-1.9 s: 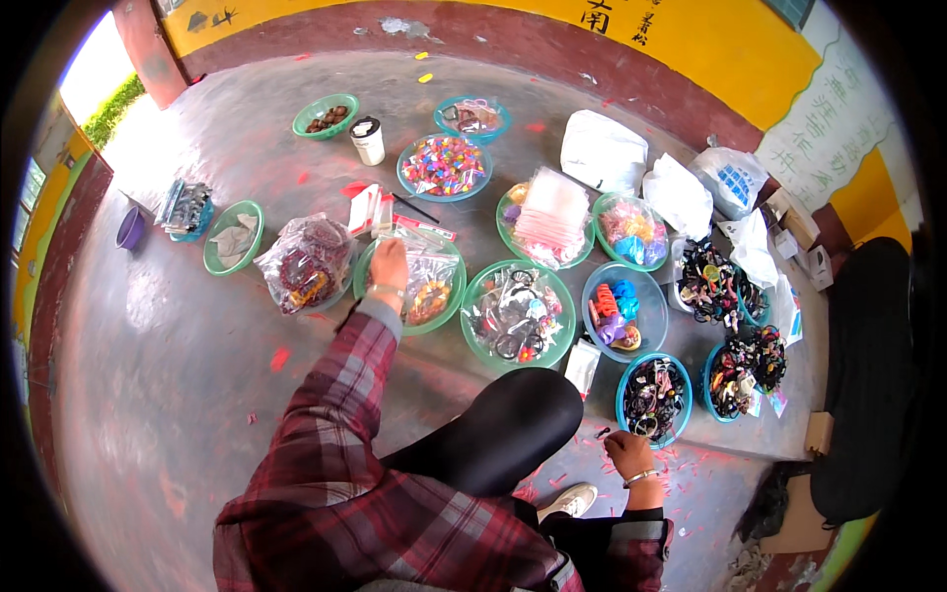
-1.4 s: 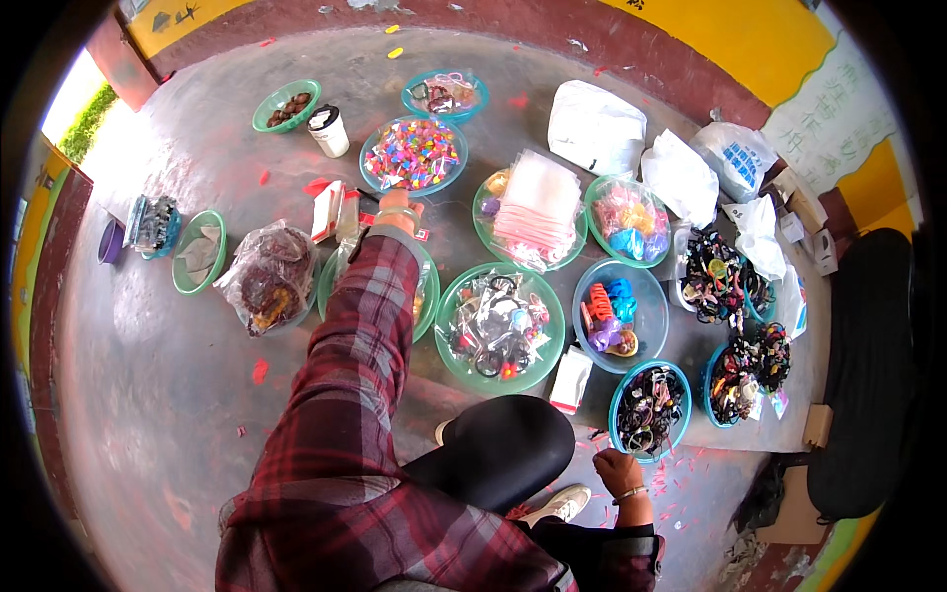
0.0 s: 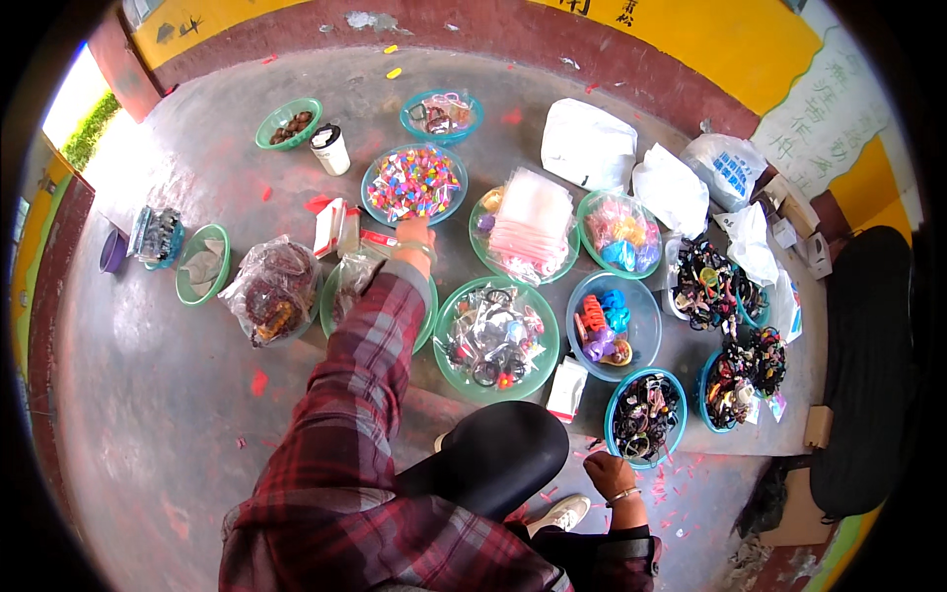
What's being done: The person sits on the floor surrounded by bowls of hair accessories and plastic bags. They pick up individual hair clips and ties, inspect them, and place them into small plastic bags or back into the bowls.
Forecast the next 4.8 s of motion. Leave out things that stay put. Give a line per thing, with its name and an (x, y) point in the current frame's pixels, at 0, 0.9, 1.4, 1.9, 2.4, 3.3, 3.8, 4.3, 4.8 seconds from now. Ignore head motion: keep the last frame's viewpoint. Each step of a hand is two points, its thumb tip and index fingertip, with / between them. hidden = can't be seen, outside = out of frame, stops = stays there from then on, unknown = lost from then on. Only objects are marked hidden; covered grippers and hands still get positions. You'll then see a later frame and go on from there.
green bowl of bagged black hair ties: (496, 339) (496, 339) (500, 336) (496, 290) (494, 266) stops
green bowl of bagged brown and orange hair accessories: (360, 289) (360, 289) (360, 289) (360, 289) (360, 289) (383, 289) (381, 268) (383, 255) (373, 252)
green bowl of pink plastic bags: (525, 229) (525, 229) (525, 229) (527, 192) (540, 176) stops
left hand: (424, 215)/(422, 212) (455, 365)/(460, 365) (457, 351)/(463, 350) (459, 310)/(465, 303) (460, 315)/(462, 311) (378, 330)/(384, 325) (368, 307)/(377, 302) (378, 289)/(388, 291) (423, 288)/(427, 289)
right hand: (587, 463)/(589, 463) (594, 481)/(597, 480) (598, 490)/(601, 489) (595, 489)/(598, 488) (593, 487)/(596, 486) (590, 483)/(592, 481) stops

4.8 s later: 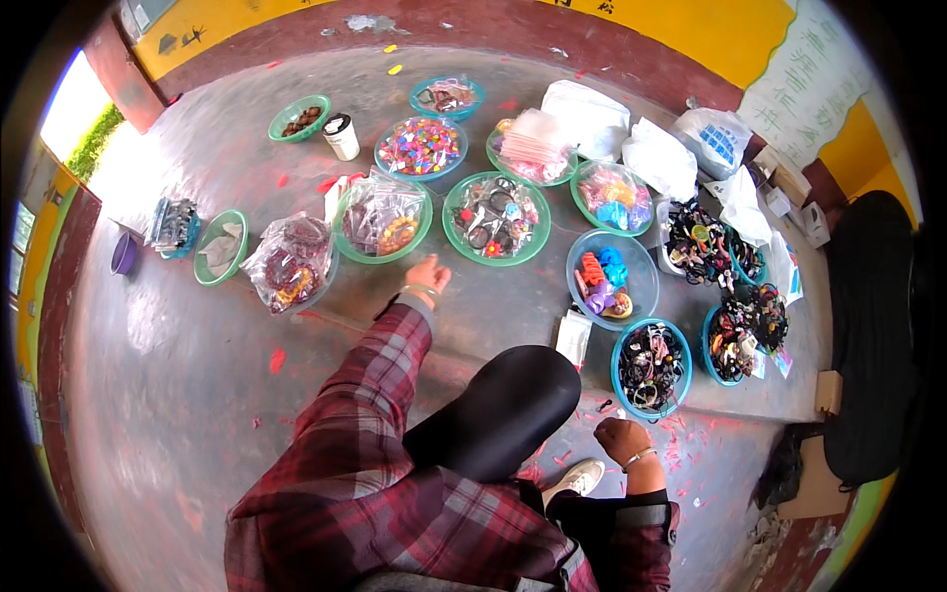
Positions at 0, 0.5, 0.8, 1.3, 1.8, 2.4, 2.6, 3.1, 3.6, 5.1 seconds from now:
green bowl of bagged black hair ties: (496, 218) (496, 221) (475, 250) (453, 279) stops
small stack of clear bags with red strips: (573, 337) (573, 337) (573, 337) (573, 337) (573, 337) (573, 337) (573, 337) (573, 337) (570, 341) (668, 416)
left hand: (433, 256)/(436, 258) (456, 250)/(461, 253) (431, 277)/(433, 280) (403, 305)/(404, 305) (488, 339)/(496, 333) (539, 356)/(556, 350) (628, 323)/(634, 324) (553, 351)/(538, 350) (559, 351)/(544, 340) (553, 313)/(556, 299)
right hand: (599, 433)/(601, 434) (601, 435)/(603, 437) (601, 437)/(604, 436) (606, 440)/(609, 441) (581, 437)/(581, 428) (555, 444)/(564, 413) (568, 449)/(573, 432) (577, 458)/(582, 447) (579, 456)/(583, 445) (677, 411)/(671, 416)

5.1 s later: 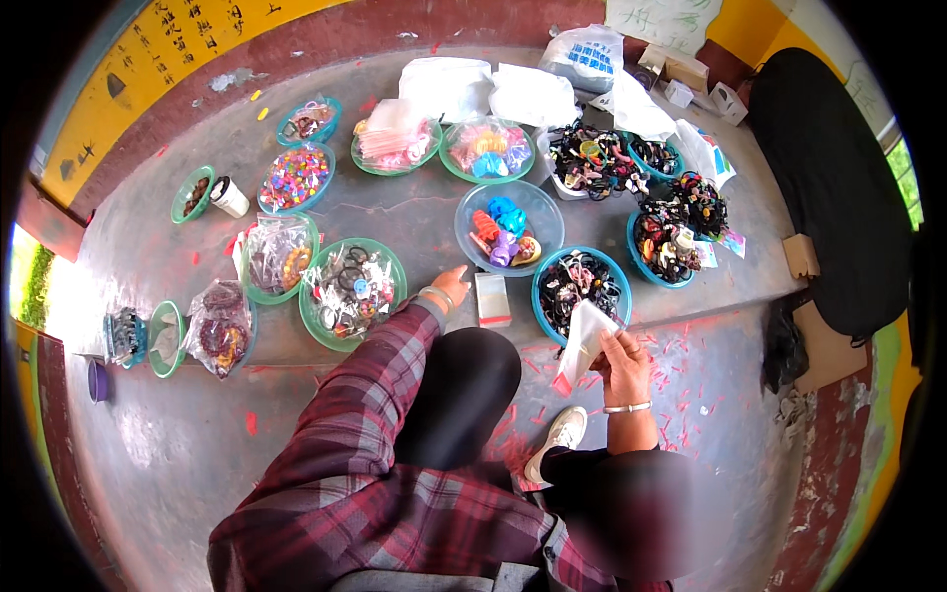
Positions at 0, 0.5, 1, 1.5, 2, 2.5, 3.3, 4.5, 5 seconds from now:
small stack of clear bags with red strips: (583, 343) (563, 339) (577, 344) (659, 329) (586, 365) (580, 353) (571, 341) (559, 338) (454, 291)
single clear bag with red strip: hidden hidden hidden hidden hidden hidden (584, 335) (613, 320) (604, 314)
black hair tie: hidden hidden (464, 266) (580, 266) hidden hidden hidden hidden hidden
left hand: (466, 282)/(466, 267) (474, 272)/(472, 268) (455, 273)/(454, 267) (577, 269)/(575, 255) (588, 330)/(595, 327) (581, 341)/(584, 331) (575, 331)/(578, 321) (556, 345)/(563, 337) (468, 298)/(459, 284)
right hand: (607, 333)/(603, 340) (587, 333)/(582, 346) (604, 330)/(600, 344) (674, 325)/(671, 330) (606, 336)/(600, 339) (603, 321)/(604, 324) (594, 328)/(601, 324) (644, 312)/(637, 316) (630, 315)/(626, 314)

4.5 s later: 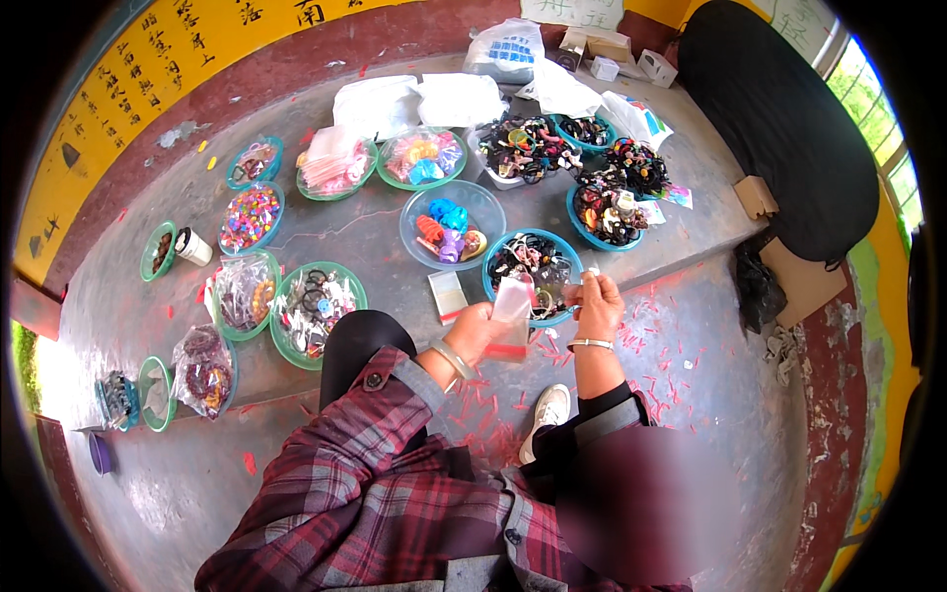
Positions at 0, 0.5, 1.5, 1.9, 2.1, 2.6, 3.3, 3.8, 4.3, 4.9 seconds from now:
small stack of clear bags with red strips: (511, 315) (411, 295) stops
single clear bag with red strip: (559, 287) (549, 283) (546, 283) (542, 281) (540, 284) (531, 287) (519, 292) (535, 300) (539, 301) (531, 293)
left hand: (510, 322)/(516, 314) (426, 299)/(414, 288) (534, 279)/(539, 285) (534, 281)/(539, 285) (535, 279)/(538, 281) (528, 269)/(537, 276) (525, 286)/(529, 290) (534, 299)/(534, 298) (534, 295)/(538, 294) (519, 279)/(524, 286)
right hand: (588, 273)/(582, 278) (575, 279)/(571, 279) (562, 288)/(560, 286) (555, 290)/(553, 291) (554, 292)/(555, 293) (543, 297)/(545, 294) (531, 306)/(526, 290) (538, 311)/(541, 307) (532, 321)/(536, 317) (551, 295)/(555, 285)

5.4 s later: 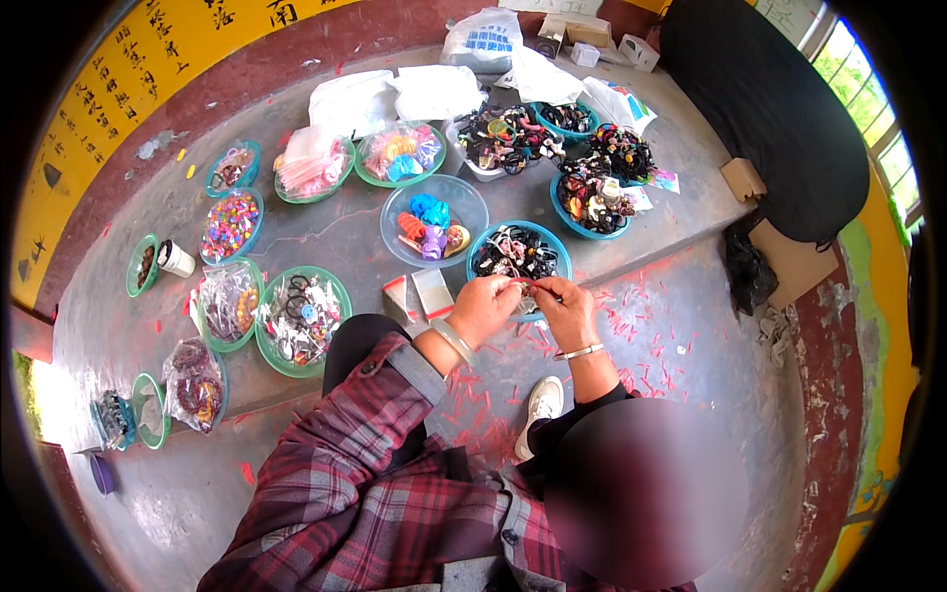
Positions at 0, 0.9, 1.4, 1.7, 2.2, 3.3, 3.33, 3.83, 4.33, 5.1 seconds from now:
single clear bag with red strip: (525, 296) (487, 258) (497, 264) (504, 263) (523, 288) (530, 296) stops
hair tie with green charm: hidden hidden hidden (558, 273) (545, 269) (533, 285) (534, 286) (533, 287) stops
left hand: (514, 290)/(520, 288) (476, 241)/(486, 248) (487, 247)/(496, 253) (493, 249)/(502, 255) (516, 277)/(520, 284) (524, 287)/(530, 283) (524, 287)/(531, 283) stops
right hand: (536, 291)/(538, 286) (536, 300)/(548, 297) (536, 298)/(542, 295) (557, 273)/(558, 271) (570, 264)/(565, 259) (547, 284)/(544, 282) (546, 285)/(544, 282) (550, 279)/(545, 271) (543, 284)/(537, 278) (549, 276)/(544, 267)

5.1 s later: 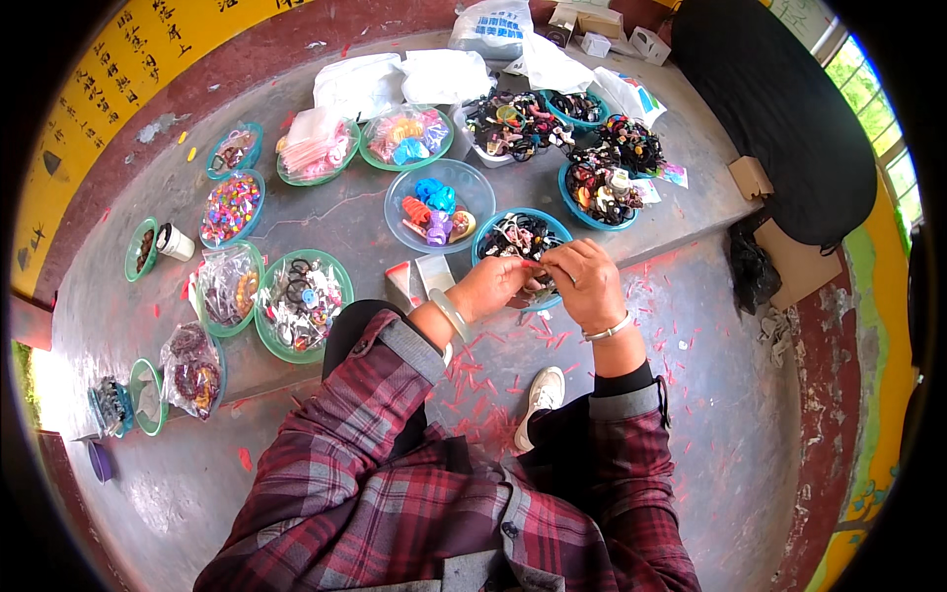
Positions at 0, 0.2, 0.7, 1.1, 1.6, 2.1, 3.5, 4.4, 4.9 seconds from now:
single clear bag with red strip: (534, 284) (533, 284) (525, 285) (528, 276) (524, 278) (525, 269) (530, 265) (533, 268) (523, 272)
left hand: (531, 269)/(544, 271) (533, 270)/(545, 273) (529, 261)/(543, 274) (521, 254)/(540, 261) (523, 255)/(541, 261) (512, 245)/(534, 249) (511, 245)/(526, 245) (512, 248)/(522, 248) (515, 253)/(528, 248)
right hand: (556, 266)/(552, 257) (556, 267)/(548, 249) (541, 272)/(531, 258) (578, 262)/(568, 240) (547, 277)/(533, 245) (551, 264)/(558, 236) (551, 255)/(543, 258) (567, 248)/(561, 243) (539, 262)/(540, 251)

